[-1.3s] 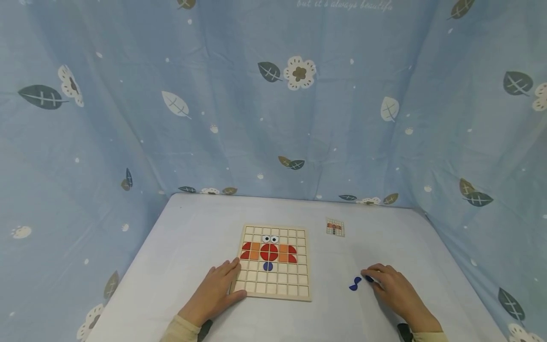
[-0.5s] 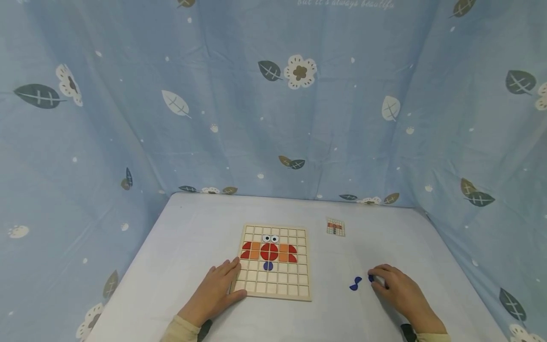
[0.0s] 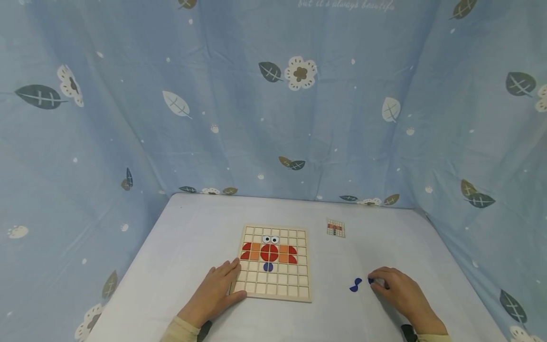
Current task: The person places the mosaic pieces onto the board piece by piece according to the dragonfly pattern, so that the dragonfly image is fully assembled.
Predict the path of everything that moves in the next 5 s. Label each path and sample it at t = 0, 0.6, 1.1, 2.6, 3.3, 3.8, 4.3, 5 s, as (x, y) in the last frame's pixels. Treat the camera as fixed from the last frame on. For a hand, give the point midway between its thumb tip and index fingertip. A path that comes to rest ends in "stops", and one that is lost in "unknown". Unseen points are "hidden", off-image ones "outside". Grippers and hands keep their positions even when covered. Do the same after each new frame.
blue semicircle mosaic piece: (371, 280) (345, 271) (318, 273) (264, 278) hidden hidden hidden (265, 277)
right hand: (371, 288) (345, 277) (317, 277) (260, 284) (259, 283) (259, 282) (260, 282) (275, 274)

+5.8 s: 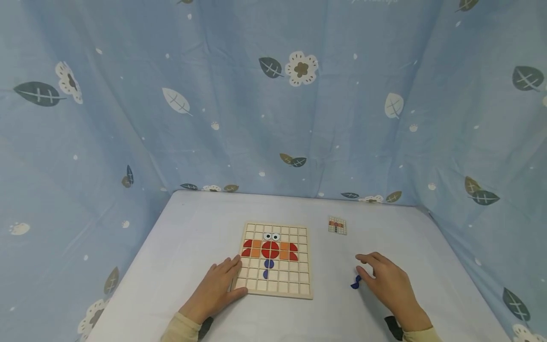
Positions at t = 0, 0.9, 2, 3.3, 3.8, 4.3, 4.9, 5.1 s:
blue semicircle mosaic piece: hidden (390, 285) (380, 283) (361, 274) (334, 271) (310, 269) (290, 270) (285, 271)
right hand: (357, 267) (390, 293) (379, 291) (358, 280) (332, 277) (308, 274) (287, 275) (280, 277)

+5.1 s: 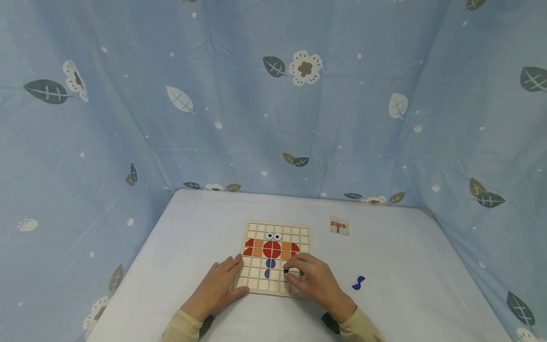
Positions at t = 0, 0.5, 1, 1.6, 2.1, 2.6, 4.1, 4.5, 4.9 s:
blue semicircle mosaic piece: (286, 271) (274, 272) stops
right hand: (282, 276) (271, 276) (268, 280) (268, 280) (270, 276) (299, 268) (363, 284) stops

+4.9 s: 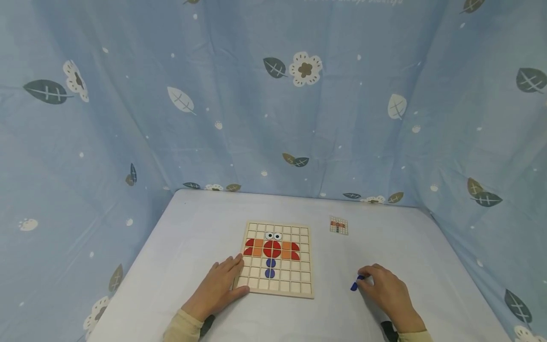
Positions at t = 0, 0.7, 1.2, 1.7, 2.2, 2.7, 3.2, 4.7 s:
blue semicircle mosaic piece: (361, 277) (362, 277) (351, 270) (324, 269) (295, 276) (274, 282) (267, 285) hidden
right hand: (359, 285) (360, 285) (350, 276) (322, 275) (293, 281) (271, 287) (263, 293) (260, 289)

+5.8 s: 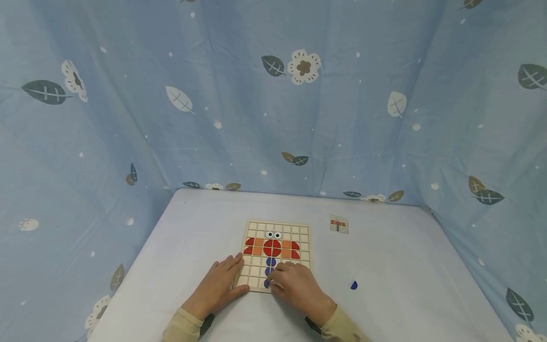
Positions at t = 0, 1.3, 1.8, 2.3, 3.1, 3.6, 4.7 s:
blue semicircle mosaic piece: (354, 285) (354, 285) (354, 285) (354, 285) (351, 286) (352, 286) (337, 269)
right hand: (267, 287) (349, 276) (358, 285) (354, 292) (350, 294) (350, 294) (335, 275)

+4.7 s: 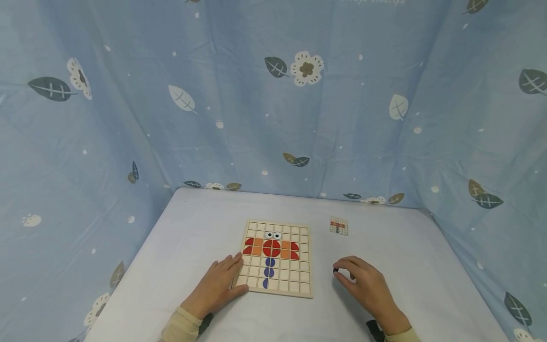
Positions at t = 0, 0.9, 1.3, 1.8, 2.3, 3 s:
blue semicircle mosaic piece: (336, 270) (299, 271) (283, 272) (274, 282) stops
right hand: (334, 276) (296, 277) (281, 276) (270, 289) stops

